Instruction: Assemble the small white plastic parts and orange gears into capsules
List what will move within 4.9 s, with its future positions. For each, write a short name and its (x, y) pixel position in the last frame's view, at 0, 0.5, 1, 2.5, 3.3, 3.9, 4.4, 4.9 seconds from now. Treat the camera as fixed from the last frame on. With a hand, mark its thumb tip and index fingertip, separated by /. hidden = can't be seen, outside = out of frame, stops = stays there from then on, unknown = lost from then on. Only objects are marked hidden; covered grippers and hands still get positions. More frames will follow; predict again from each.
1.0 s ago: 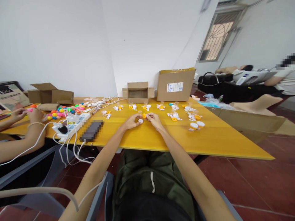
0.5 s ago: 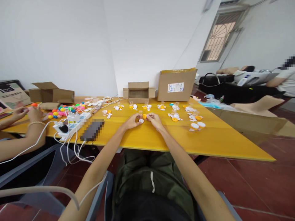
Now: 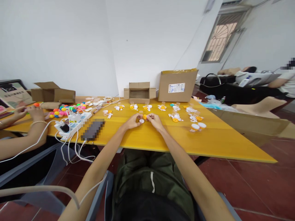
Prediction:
right hand: (144, 115)/(146, 118) (144, 116)/(145, 118) (143, 117)/(145, 119) (144, 118)/(144, 120) (143, 122)/(141, 124) stops

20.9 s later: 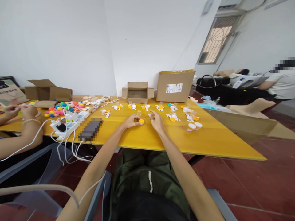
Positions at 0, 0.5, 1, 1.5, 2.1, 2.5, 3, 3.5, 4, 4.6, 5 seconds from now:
small white plastic part: (150, 115) (149, 117) (146, 117) (142, 119) stops
right hand: (149, 116)/(147, 112) (146, 116)/(145, 116) (143, 117)/(144, 116) (141, 119)/(140, 119) stops

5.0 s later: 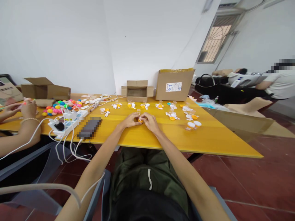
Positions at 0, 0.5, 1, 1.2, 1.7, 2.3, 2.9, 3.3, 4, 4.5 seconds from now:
right hand: (140, 118)/(139, 120) (140, 118)/(139, 121) (140, 118)/(139, 121) (139, 118)/(138, 119) (140, 118)/(136, 119) (140, 118)/(137, 120) (140, 118)/(138, 120) (140, 115)/(138, 116) (142, 116)/(139, 113) (140, 116)/(139, 113)

